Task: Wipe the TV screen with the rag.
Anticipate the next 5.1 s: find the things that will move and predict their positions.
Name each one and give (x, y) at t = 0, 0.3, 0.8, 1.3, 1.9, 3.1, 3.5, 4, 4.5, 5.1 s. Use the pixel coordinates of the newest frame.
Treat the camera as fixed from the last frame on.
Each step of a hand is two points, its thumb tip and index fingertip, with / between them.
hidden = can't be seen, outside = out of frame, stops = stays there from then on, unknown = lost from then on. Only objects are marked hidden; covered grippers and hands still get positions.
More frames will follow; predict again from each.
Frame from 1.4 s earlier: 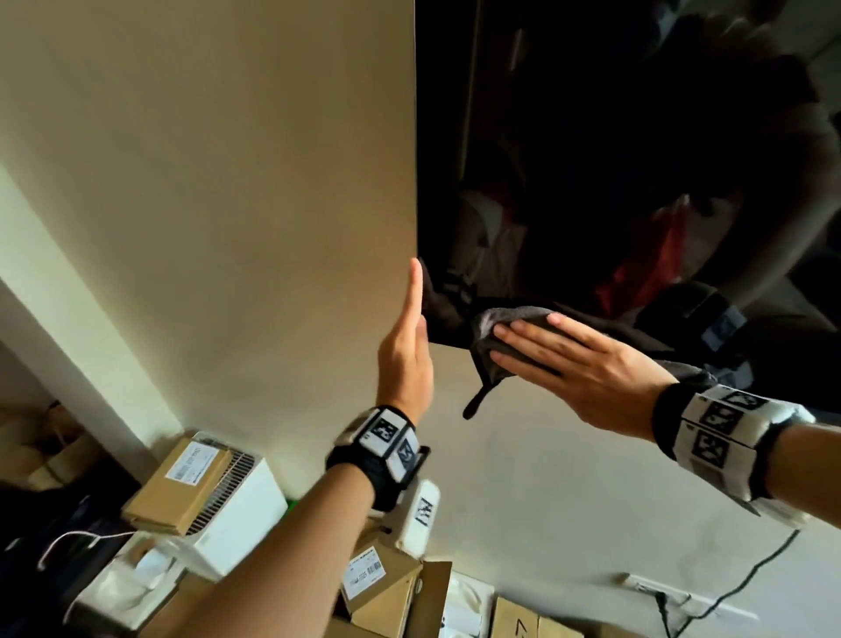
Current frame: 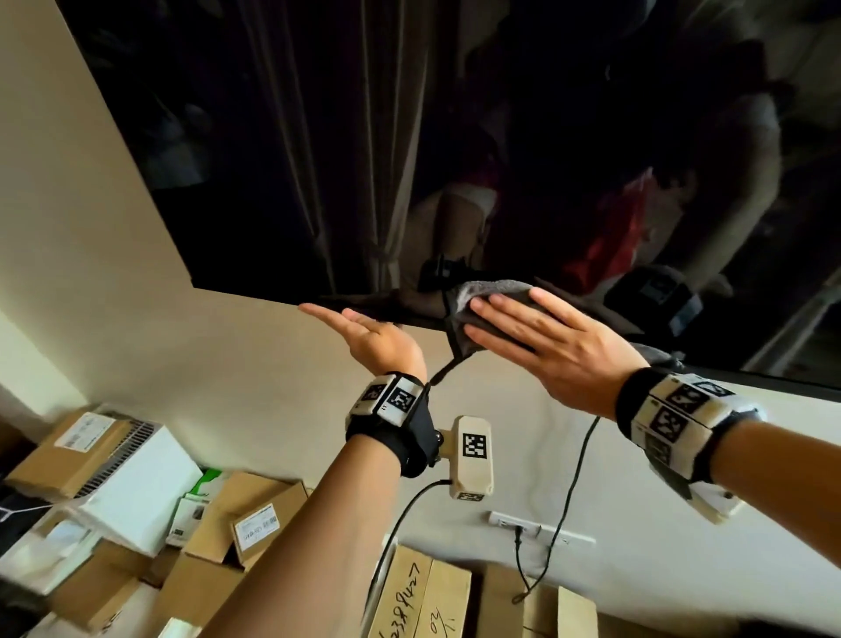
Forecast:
dark gray rag: (491, 310) (586, 328) (686, 332) outside outside outside outside hidden hidden hidden
left hand: (349, 314)/(302, 307) (385, 318)/(339, 309) (498, 341)/(445, 332) (697, 371)/(628, 361) (767, 386)/(689, 384) outside/(808, 361) outside outside outside outside
right hand: (535, 347)/(475, 317) (634, 357)/(558, 331) (737, 376)/(670, 343) outside/(839, 353) outside outside outside outside unknown

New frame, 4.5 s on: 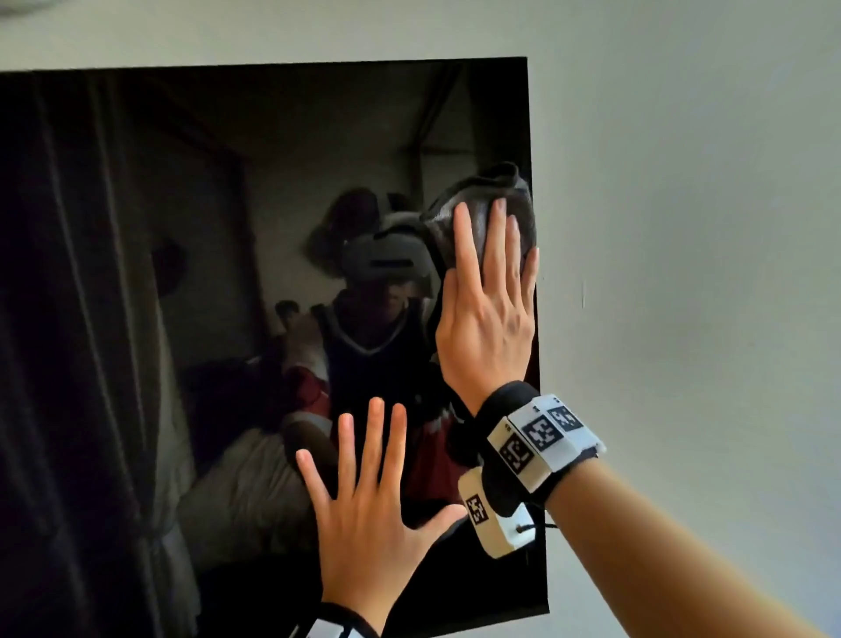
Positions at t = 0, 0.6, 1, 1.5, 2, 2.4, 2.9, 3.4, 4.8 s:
dark gray rag: (484, 216) (342, 78) (291, 121) (225, 140) (172, 143) (220, 227) (244, 368) (300, 379) outside
left hand: (468, 506)/(396, 408) (472, 522)/(403, 410) (397, 552)/(342, 420) (139, 399)/(31, 283) (128, 379)/(10, 253) (127, 378)/(17, 258) (176, 488)/(100, 353) (178, 486)/(99, 355) outside
right hand: (462, 270)/(474, 206) (350, 150)/(341, 66) (291, 198)/(271, 128) (220, 211)/(203, 138) (176, 219)/(151, 147) (221, 296)/(205, 231) (239, 420)/(215, 367) (284, 436)/(280, 382) outside

